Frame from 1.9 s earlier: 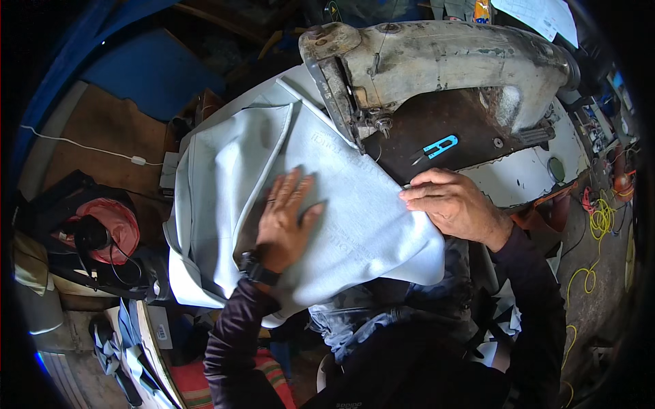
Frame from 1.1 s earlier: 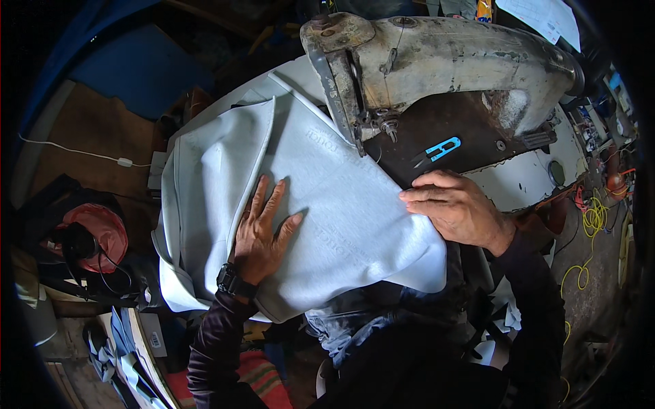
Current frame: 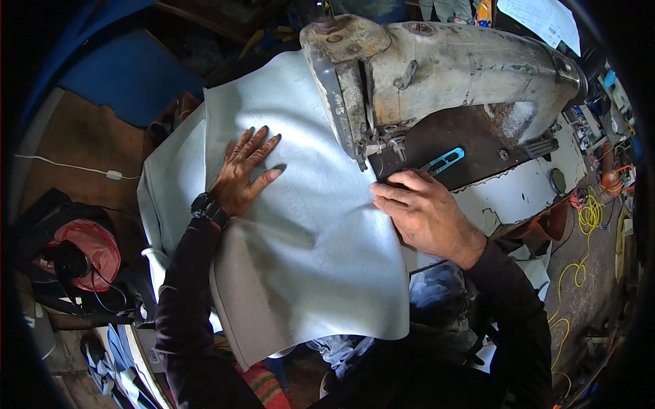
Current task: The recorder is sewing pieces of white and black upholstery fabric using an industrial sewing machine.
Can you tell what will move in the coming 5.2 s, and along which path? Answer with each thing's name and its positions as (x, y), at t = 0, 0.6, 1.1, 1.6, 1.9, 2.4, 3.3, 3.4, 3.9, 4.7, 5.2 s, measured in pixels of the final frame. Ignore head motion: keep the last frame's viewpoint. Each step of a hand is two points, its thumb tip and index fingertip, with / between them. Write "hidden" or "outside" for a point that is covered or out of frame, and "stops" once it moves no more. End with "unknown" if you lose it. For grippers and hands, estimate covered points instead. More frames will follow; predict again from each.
white upholstery fabric piece: (276, 204) (277, 246) (271, 252) (267, 233) (265, 224) (263, 215) (250, 223) (249, 231) (252, 224) (253, 200) (247, 194)
left hand: (277, 175)/(277, 138) (338, 256)/(347, 225) (392, 337)/(386, 304) (320, 232)/(316, 199) unknown
right hand: (391, 212)/(383, 201) (397, 241)/(385, 237) (407, 275)/(397, 266) (415, 278)/(403, 269) (412, 279)/(401, 269) (408, 247)/(394, 239) (396, 226)/(382, 222) (398, 236)/(386, 231) (404, 261)/(399, 256) (394, 268)/(394, 244) (387, 247)/(388, 218)

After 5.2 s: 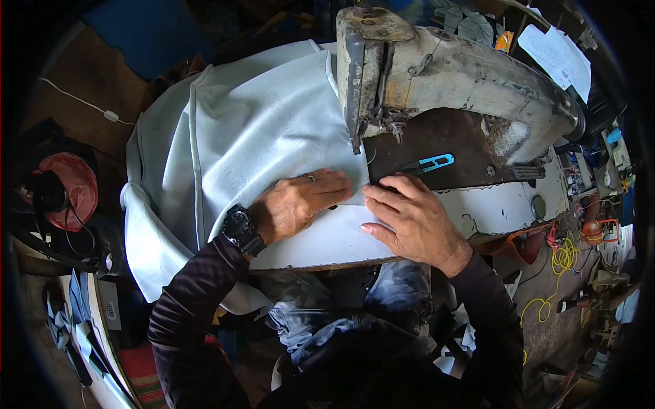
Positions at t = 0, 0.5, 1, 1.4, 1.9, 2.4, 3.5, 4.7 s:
white upholstery fabric piece: (241, 153) (233, 148) (228, 144) (218, 149) (215, 150) (207, 157) (213, 189) (210, 200)
blue thread snips: (432, 164) (432, 164) (432, 164) (432, 164) (432, 164) (432, 164) (387, 182) (316, 235)
left hand: (318, 206)/(352, 192) (322, 185)/(349, 169) (315, 162)/(343, 147) (314, 150)/(341, 136) (321, 144)/(340, 134) (297, 157)/(311, 146) (292, 266)/(311, 244) (271, 270)/(267, 253)
right hand: (365, 231)/(371, 203) (366, 219)/(375, 190) (492, 238)/(494, 190) (583, 87)/(581, 89) (577, 105)/(570, 97) (581, 121)/(579, 114) (386, 186)/(380, 180) (321, 250)/(335, 237)

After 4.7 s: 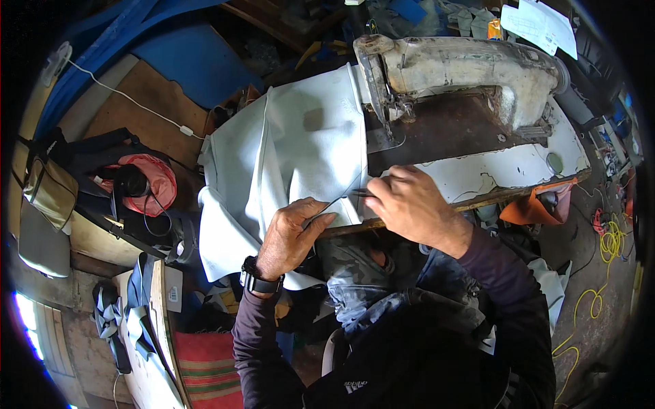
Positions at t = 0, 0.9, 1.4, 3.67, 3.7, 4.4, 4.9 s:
white upholstery fabric piece: (287, 169) (286, 170) (244, 183) (177, 322) (179, 320) (174, 335) (245, 298)
blue thread snips: (364, 193) (402, 164) (454, 145) stops
left hand: (331, 220)/(328, 210) (321, 217)/(318, 213) (184, 204)/(187, 193) (60, 234)/(72, 214) (64, 221)/(76, 202) unknown
right hand: (369, 204)/(378, 193) (404, 174)/(414, 169) outside/(413, 408) (297, 291)/(299, 283) (310, 308)/(315, 301) (299, 271)/(305, 284) (456, 253)/(452, 260)

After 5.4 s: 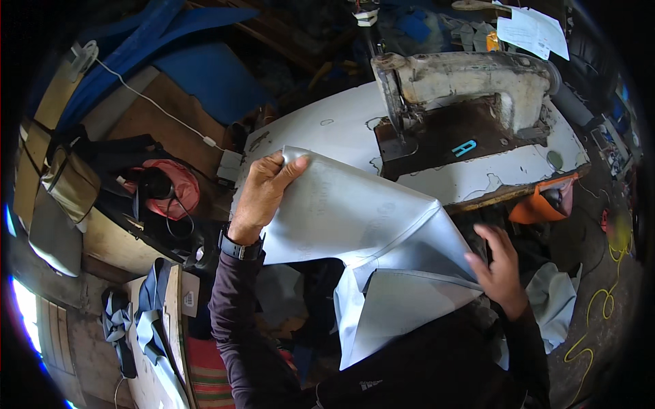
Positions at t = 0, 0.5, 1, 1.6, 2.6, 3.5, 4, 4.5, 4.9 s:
white upholstery fabric piece: (374, 240) (364, 253) (360, 273) (357, 278) (352, 265) (345, 258) (362, 244) (305, 251) (395, 245)
left hand: (304, 159)/(309, 164) (296, 205)/(297, 195) (298, 237)/(293, 217) (297, 218)/(300, 213) (275, 189)/(281, 191) (249, 195)/(249, 197) (243, 171)/(244, 163) (236, 122)/(239, 114) (396, 173)/(397, 169)
right hand: (472, 256)/(482, 230) (409, 223)/(410, 205) (315, 228)/(315, 212) (322, 226)/(323, 210) (309, 198)/(313, 189) (372, 208)/(374, 204) (502, 322)/(504, 284) (372, 296)/(355, 287) (420, 287)/(421, 293)

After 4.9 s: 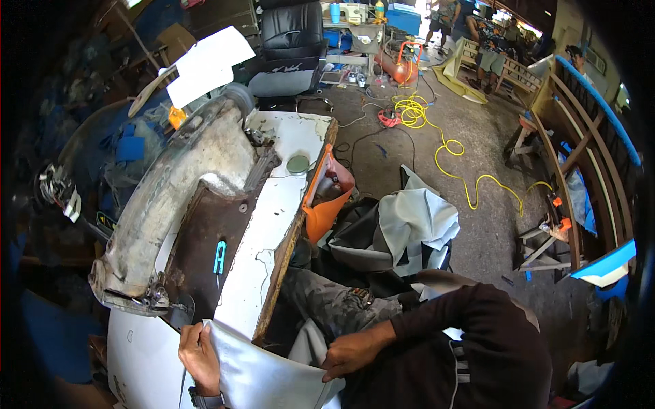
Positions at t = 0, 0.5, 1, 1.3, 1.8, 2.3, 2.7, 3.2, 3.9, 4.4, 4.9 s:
white upholstery fabric piece: (271, 378) (254, 387) (252, 388) (262, 379) (264, 385) (241, 379) (237, 374) (236, 374) stops
sewing machine handwheel: (237, 97) (237, 97) (237, 97) (237, 97) (237, 97) (237, 97) (237, 97) (237, 97) (237, 97) (237, 97) (263, 79)
left hand: (206, 330)/(202, 327) (218, 327)/(210, 324) (217, 326)/(211, 321) (204, 331)/(201, 323) (205, 329)/(197, 318) (196, 319)/(182, 318) (190, 314)/(177, 314) (192, 315)/(177, 314) (190, 317)/(177, 316) (193, 320)/(189, 313) (193, 323)/(187, 313)
right hand: (323, 379)/(331, 373) (203, 302)/(195, 293) (213, 302)/(212, 301) (198, 299)/(195, 293) (243, 332)/(222, 328) (226, 322)/(211, 315) (218, 316)/(205, 308) (217, 316)/(206, 308) (219, 317)/(206, 308) (224, 154)/(218, 145) (260, 67)/(252, 60)

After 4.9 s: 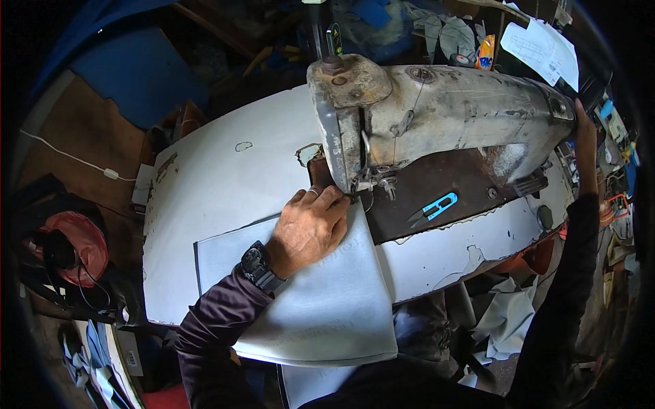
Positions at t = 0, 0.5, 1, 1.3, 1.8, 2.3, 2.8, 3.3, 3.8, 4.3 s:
white upholstery fabric piece: (317, 291) (319, 305) (305, 314) (298, 308) (301, 295) (303, 283) (303, 272) (295, 265) (286, 268) (305, 264)
blue thread snips: (436, 209) (436, 209) (436, 209) (436, 209) (436, 209) (436, 209) (436, 209) (436, 209) (436, 209) (421, 177)
left hand: (338, 215)/(344, 201) (338, 211)/(341, 200) (367, 336)/(381, 328) (365, 339)/(373, 335) (248, 265)/(250, 234) unknown
right hand: (577, 107)/(573, 91) (544, 199)/(543, 194) (396, 352)/(389, 345) (393, 299)/(382, 282) (394, 311)/(386, 298) (394, 305)/(387, 292) (391, 286)/(383, 272) (389, 260)/(376, 246) (395, 243)/(380, 230) (424, 184)/(425, 178)

